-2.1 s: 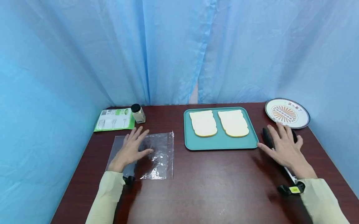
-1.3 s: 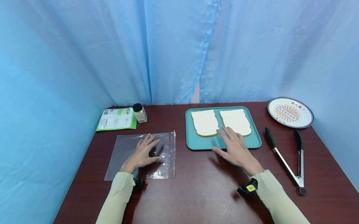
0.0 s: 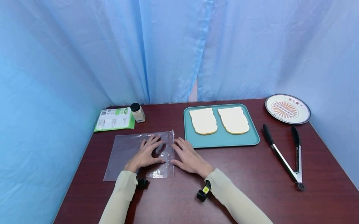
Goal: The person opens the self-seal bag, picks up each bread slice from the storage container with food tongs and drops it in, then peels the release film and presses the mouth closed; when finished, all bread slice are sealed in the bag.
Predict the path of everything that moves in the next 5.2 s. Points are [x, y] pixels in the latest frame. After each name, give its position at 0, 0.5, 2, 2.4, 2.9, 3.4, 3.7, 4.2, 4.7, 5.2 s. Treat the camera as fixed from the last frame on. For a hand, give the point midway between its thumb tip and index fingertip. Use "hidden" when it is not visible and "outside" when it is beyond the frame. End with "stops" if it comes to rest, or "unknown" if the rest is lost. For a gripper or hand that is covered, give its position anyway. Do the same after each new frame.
left hand: [168, 150] [169, 150] [165, 147] [163, 146] [161, 144] [159, 144] [160, 144] stops

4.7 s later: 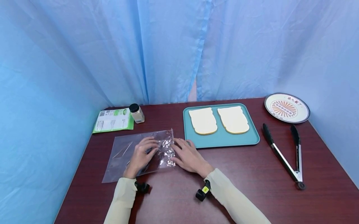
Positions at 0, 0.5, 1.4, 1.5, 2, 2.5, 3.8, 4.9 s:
right hand: [174, 151] [190, 146] [243, 140] [249, 140] [278, 141] [291, 146] [290, 149] [292, 150]

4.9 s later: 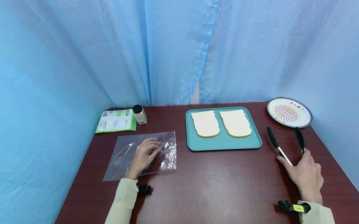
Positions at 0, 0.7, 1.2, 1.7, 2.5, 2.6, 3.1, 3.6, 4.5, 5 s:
black-tipped metal food tongs: [294, 159] [293, 156] [280, 152] [262, 153] [254, 154] [254, 154] [253, 153] [253, 153] [254, 153] [256, 153]
right hand: [295, 154] [292, 150] [278, 146] [262, 146] [254, 147] stops

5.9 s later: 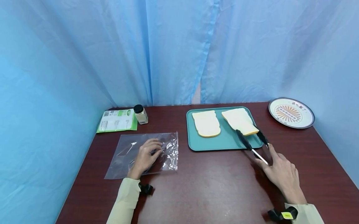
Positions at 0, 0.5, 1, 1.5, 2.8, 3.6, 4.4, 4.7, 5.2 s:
black-tipped metal food tongs: [264, 156] [260, 156] [249, 158] [237, 161] [218, 167] [216, 167] [210, 164] [208, 163] [203, 161]
white bread slice: [240, 121] [231, 124] [217, 132] [203, 140] [184, 154] [181, 155] [175, 156] [174, 155] [169, 155]
right hand: [264, 150] [261, 153] [251, 158] [240, 162] [223, 168] [221, 167] [214, 165] [212, 164] [207, 161]

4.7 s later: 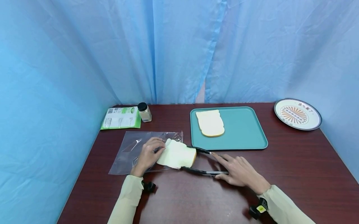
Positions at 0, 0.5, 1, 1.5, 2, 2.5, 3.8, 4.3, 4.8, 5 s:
black-tipped metal food tongs: [211, 163] [206, 160] [203, 160] [203, 160] [202, 158] [199, 157] [194, 157] [192, 156] stops
white bread slice: [177, 154] [172, 154] [169, 154] [169, 154] [167, 152] [165, 152] [161, 153] stops
right hand: [215, 164] [211, 161] [207, 160] [207, 160] [206, 158] [203, 157] [198, 156] [195, 156] stops

